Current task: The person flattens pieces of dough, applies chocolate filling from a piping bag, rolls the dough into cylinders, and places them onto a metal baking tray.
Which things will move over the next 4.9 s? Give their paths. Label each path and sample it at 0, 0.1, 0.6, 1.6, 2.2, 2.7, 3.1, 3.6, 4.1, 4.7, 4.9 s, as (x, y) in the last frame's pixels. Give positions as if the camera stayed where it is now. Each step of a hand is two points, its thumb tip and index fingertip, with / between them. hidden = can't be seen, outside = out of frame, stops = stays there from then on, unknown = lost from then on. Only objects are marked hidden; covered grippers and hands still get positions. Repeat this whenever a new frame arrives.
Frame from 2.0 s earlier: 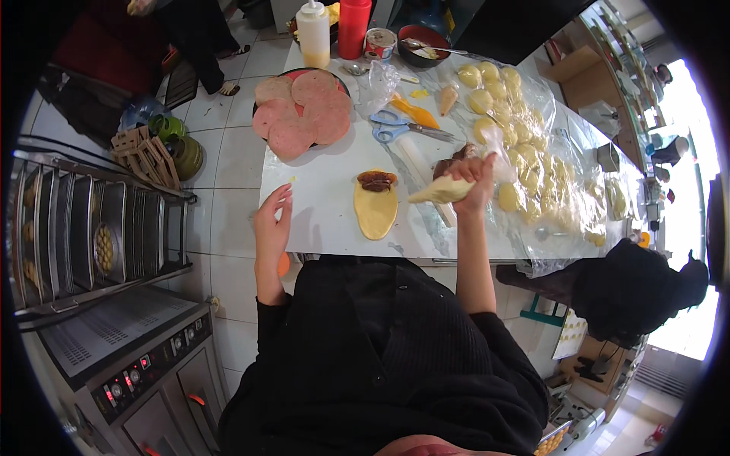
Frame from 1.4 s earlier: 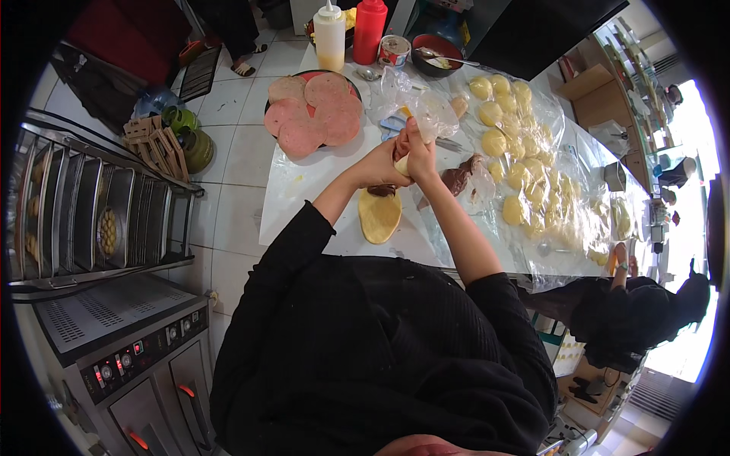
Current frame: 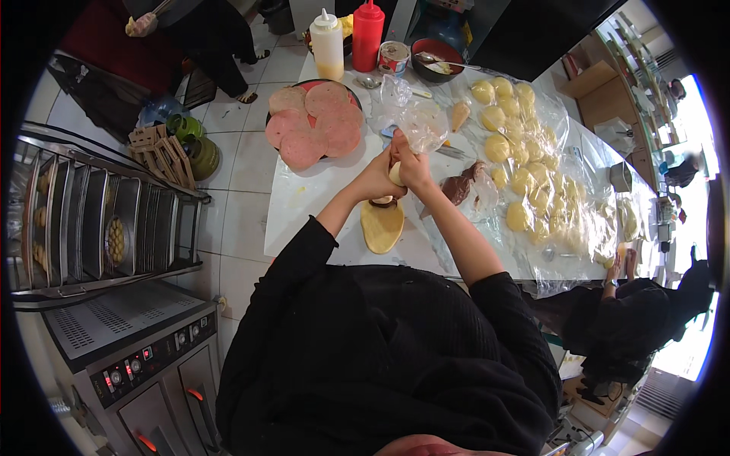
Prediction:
piping bag of pale cream: (401, 166) (410, 168) (438, 178) (496, 246) stops
left hand: (406, 194)/(411, 149) (413, 196)/(418, 152) (435, 200)/(438, 151) (381, 286)/(386, 255) (355, 283)/(371, 260) (349, 281)/(368, 263) (345, 280)/(368, 263) (349, 240)/(363, 221) (371, 192)/(378, 184) (369, 218)/(374, 210) (368, 231)/(372, 218)
right hand: (397, 136)/(396, 153) (405, 136)/(404, 153) (462, 146)/(451, 160) (399, 272)/(391, 250) (395, 283)/(385, 261) (390, 283)/(383, 265) (401, 281)/(392, 263) (413, 242)/(402, 224) (398, 191)/(388, 182) (402, 224)/(391, 215) (398, 232)/(393, 224)

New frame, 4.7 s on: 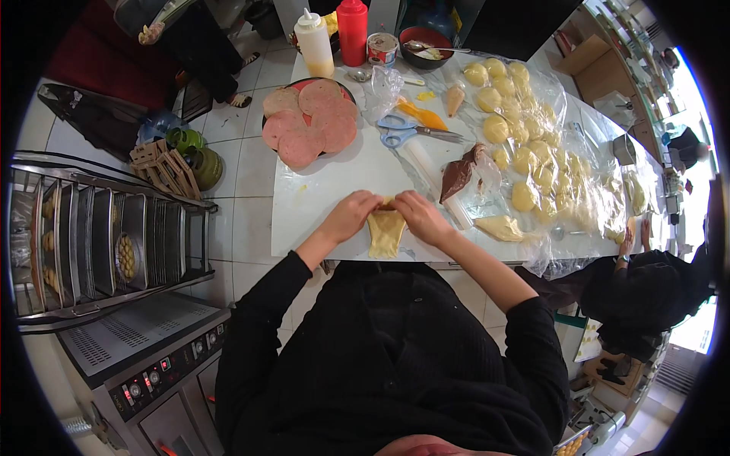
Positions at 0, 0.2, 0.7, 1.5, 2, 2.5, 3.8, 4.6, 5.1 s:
dough piece with chocolate filling: (386, 225) (385, 222) (386, 225) (386, 236) (387, 239) (390, 241) (387, 242) (387, 240) (387, 252)
left hand: (373, 210)/(376, 202) (373, 224)/(375, 210) (376, 227)/(378, 207) (364, 238)/(375, 233) (376, 248)/(384, 227) (381, 254)/(391, 229) (379, 256)/(384, 225) (374, 252)/(380, 228) (380, 261)/(377, 234)
right hand: (406, 214)/(394, 206) (403, 222)/(397, 214) (395, 227)/(391, 207) (412, 246)/(400, 238) (402, 245)/(401, 226) (473, 227)/(475, 213) (414, 257)/(406, 235) (411, 254)/(402, 225) (396, 268)/(392, 247)

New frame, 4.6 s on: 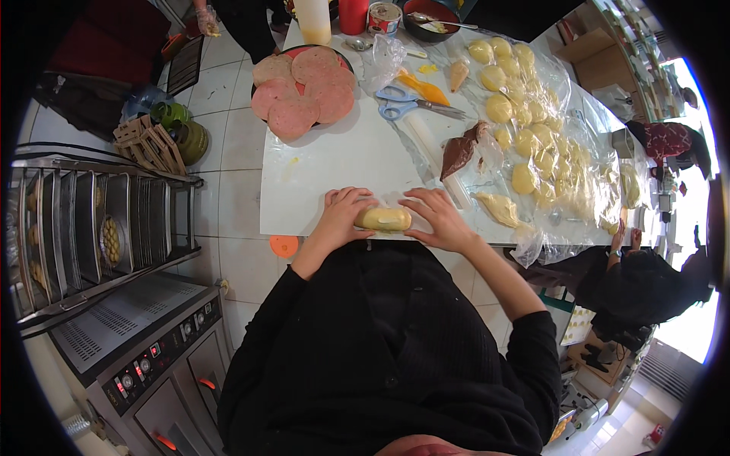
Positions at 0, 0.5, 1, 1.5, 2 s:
dough piece with chocolate filling: (383, 219) (383, 231) (420, 273) (455, 300) (427, 282)
metal baking tray: hidden hidden (368, 243) (357, 219) (361, 262)
left hand: (369, 231)/(376, 206) (376, 241)/(374, 213) (394, 283)/(384, 256) (363, 219)/(355, 218) (367, 314)/(360, 305)
right hand: (410, 234)/(401, 204) (393, 248)/(389, 226) (421, 291)/(419, 272) (452, 311)/(449, 298) (426, 290)/(423, 278)

